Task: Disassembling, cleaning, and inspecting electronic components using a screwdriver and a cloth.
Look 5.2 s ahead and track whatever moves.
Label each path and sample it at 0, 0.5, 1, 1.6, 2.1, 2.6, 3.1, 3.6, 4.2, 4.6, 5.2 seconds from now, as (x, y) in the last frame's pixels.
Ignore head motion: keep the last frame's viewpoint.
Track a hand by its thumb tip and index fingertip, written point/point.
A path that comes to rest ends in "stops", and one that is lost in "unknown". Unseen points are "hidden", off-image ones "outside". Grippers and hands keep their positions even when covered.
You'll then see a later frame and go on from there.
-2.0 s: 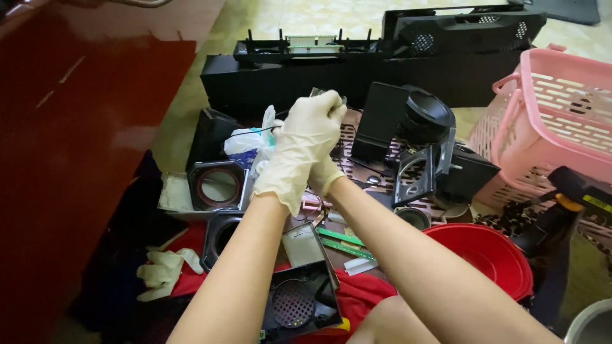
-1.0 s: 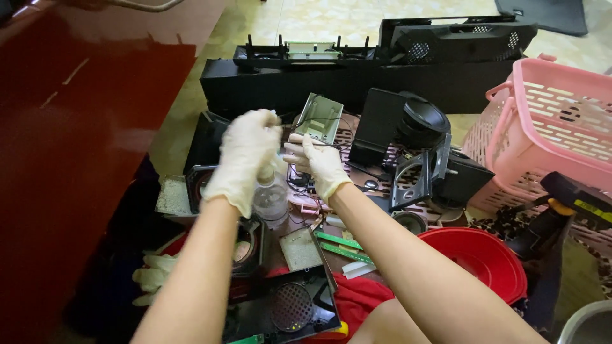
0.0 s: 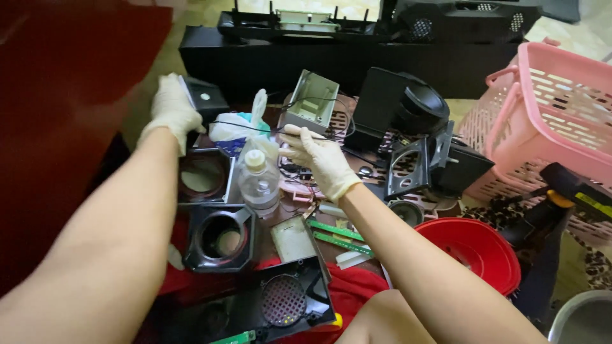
black angular plastic housing: (203, 98) (284, 83) (411, 156) (428, 174) (409, 140) (376, 142) (365, 143) (367, 155) (385, 185) stops
silver speaker box with red-ringed black face: (205, 178) (205, 178) (205, 178) (205, 178) (205, 178) (205, 178) (205, 178) (205, 178) (205, 178) (192, 184) (172, 174)
left hand: (196, 128)/(175, 84) (254, 103)/(268, 40) (417, 185)/(474, 173) (345, 202)/(344, 170) (335, 204)/(337, 192) (332, 208)/(333, 199) (332, 211)/(333, 203) (320, 216)/(320, 207) (248, 254)/(265, 239) (162, 213)/(156, 220) (160, 197)/(159, 201)
right hand: (303, 125)/(286, 125) (364, 133)/(344, 134) (444, 120)/(421, 146) (411, 153)/(430, 151) (399, 138)/(415, 134) (368, 125)/(395, 125) (371, 123)/(386, 129) (365, 139)/(400, 136) (281, 215)/(282, 220) (257, 245)/(272, 249) (280, 251)/(287, 254)

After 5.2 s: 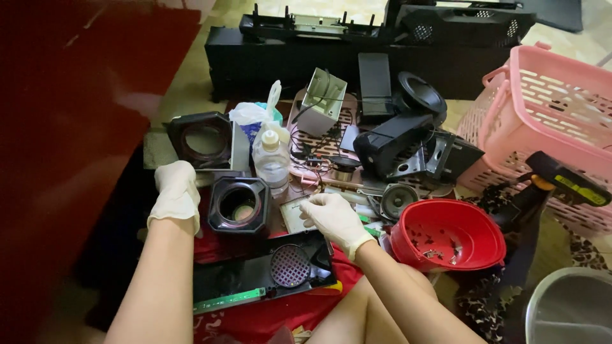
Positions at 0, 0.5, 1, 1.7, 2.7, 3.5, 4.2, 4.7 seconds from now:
silver speaker box with red-ringed black face: (203, 143) (194, 139) (268, 81) (381, 79) (365, 71) (402, 72) stops
black open octagonal box: hidden hidden hidden (165, 169) (165, 169) (196, 144) (307, 67) (315, 124)
left hand: (193, 161)/(189, 167) (208, 151)/(207, 157) (265, 85)/(262, 100) (352, 84)/(339, 106) (254, 148)/(257, 149) (205, 147)/(194, 138) (304, 99)/(314, 92) (331, 141)/(327, 139)
right hand: (297, 205)/(301, 213) (294, 188)/(294, 191) (347, 156)/(344, 157) (353, 99)/(398, 92) (349, 103)/(394, 92) (355, 157)/(373, 140) (387, 129)/(387, 125) (392, 138)/(388, 136)

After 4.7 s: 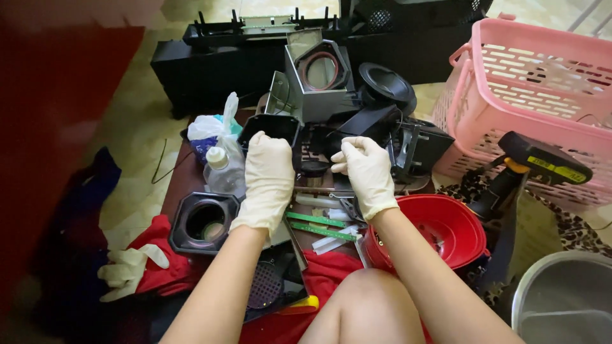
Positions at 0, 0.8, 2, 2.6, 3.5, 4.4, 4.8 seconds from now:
silver speaker box with red-ringed black face: (318, 78) (318, 78) (318, 78) (300, 74) (305, 67) stops
black open octagonal box: (271, 137) (279, 147) stops
black speaker box with round opening: (206, 224) (206, 224) (406, 116) (366, 83) stops
long black panel with speaker grilles: (256, 291) (256, 291) (256, 291) (256, 291) (256, 291) (198, 300) (192, 305)
left hand: (290, 152)/(286, 151) (240, 225)/(175, 195) (364, 151)/(324, 116) (293, 95)/(289, 88) (264, 214)/(266, 192) (213, 339)/(188, 310) (201, 328)/(188, 319)
right hand: (346, 146)/(344, 142) (306, 203)/(302, 193) (372, 142)/(422, 120) (340, 94)/(393, 77) (324, 163)/(359, 123) (300, 262)/(301, 280) (305, 263)/(302, 274)

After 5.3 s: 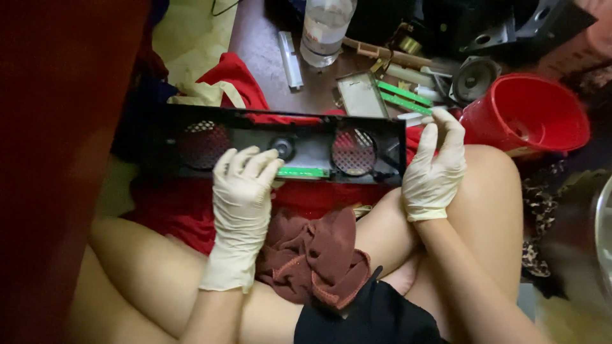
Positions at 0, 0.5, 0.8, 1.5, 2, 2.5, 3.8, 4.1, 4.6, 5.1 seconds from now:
long black panel with speaker grilles: (280, 148) (281, 163) stops
loose white latex glove: (206, 94) (206, 94) (229, 63) (479, 130) outside hidden hidden hidden hidden hidden
red plastic bowl of screws: (528, 116) (528, 116) (528, 116) (528, 116) (528, 116) (555, 125) (486, 112) (492, 130) stops
left hand: (285, 171)/(280, 156) (244, 111)/(225, 95) (238, 69)/(231, 65) (417, 91)/(389, 103) (442, 105)/(418, 122) (548, 106)/(492, 121) outside/(592, 67) (546, 76)/(525, 49) outside outside
right hand: (429, 125)/(432, 113) (427, 121)/(430, 109) (417, 124)/(423, 113) (469, 133)/(467, 126) outside (603, 110)/outside (600, 58)/(609, 62) (589, 36)/(601, 23) outside outside

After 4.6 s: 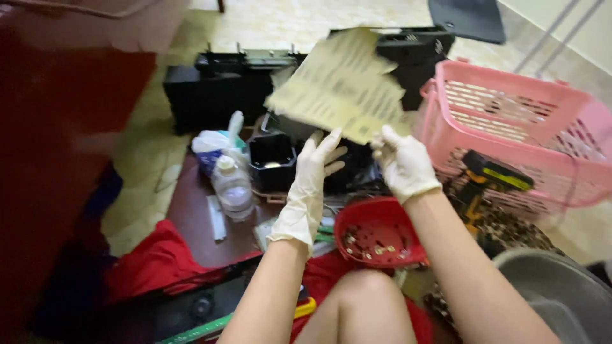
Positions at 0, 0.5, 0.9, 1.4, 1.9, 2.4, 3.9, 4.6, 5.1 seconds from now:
sandpaper sheet with yellow back: (339, 88) (305, 46) (324, 69) stops
black and yellow cordless drill: (474, 187) (474, 187) (474, 187) (478, 179) (480, 183) (499, 162) (448, 184) stops
red plastic bowl of screws: (381, 233) (381, 233) (381, 233) (393, 226) (391, 223) (392, 225) (333, 184) (236, 212) (227, 209)
small round speaker driver: hidden hidden hidden hidden hidden hidden hidden (356, 204) (338, 200)
left hand: (337, 136)/(323, 134) (283, 135)/(281, 131) (298, 148)/(298, 150) (395, 236)/(365, 188) (394, 252)/(367, 187) (389, 255)/(364, 189) (337, 235)/(287, 166) (243, 262)/(175, 197) (237, 256)/(166, 199)
right hand: (388, 126)/(389, 128) (350, 62)/(337, 68) (372, 79)/(354, 93) (443, 183)/(482, 203) (455, 189)/(476, 206) (472, 165)/(483, 170) (448, 232)/(446, 232) (372, 209)/(382, 214) (367, 196)/(369, 210)

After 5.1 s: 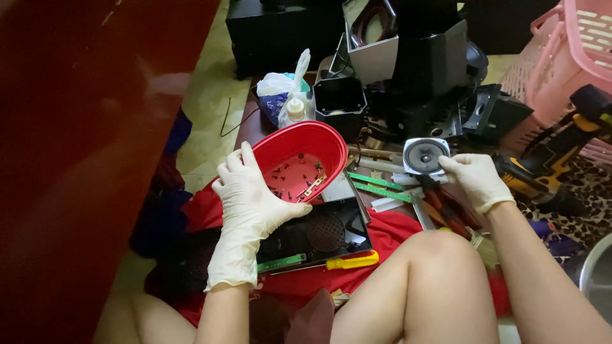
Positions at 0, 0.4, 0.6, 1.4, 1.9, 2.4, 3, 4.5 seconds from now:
red plastic bowl of screws: (296, 163) (294, 164) (295, 163) (293, 164) (296, 165) (290, 164) (305, 178) (477, 177)
small round speaker driver: (426, 157) (427, 144) (453, 136) (408, 129) (374, 121) (386, 115) stops
left hand: (310, 207)/(247, 146) (308, 209)/(244, 146) (308, 207)/(245, 144) (305, 210)/(241, 142) (305, 210)/(242, 141) (300, 208)/(234, 139) (311, 226)/(244, 148) (249, 243)/(237, 229)
right hand: (446, 159)/(447, 174) (450, 143)/(452, 154) (471, 146)/(475, 153) (425, 131)/(427, 139) (396, 102)/(389, 106) (389, 107)/(380, 128) (401, 144)/(386, 158) (454, 193)/(459, 185)

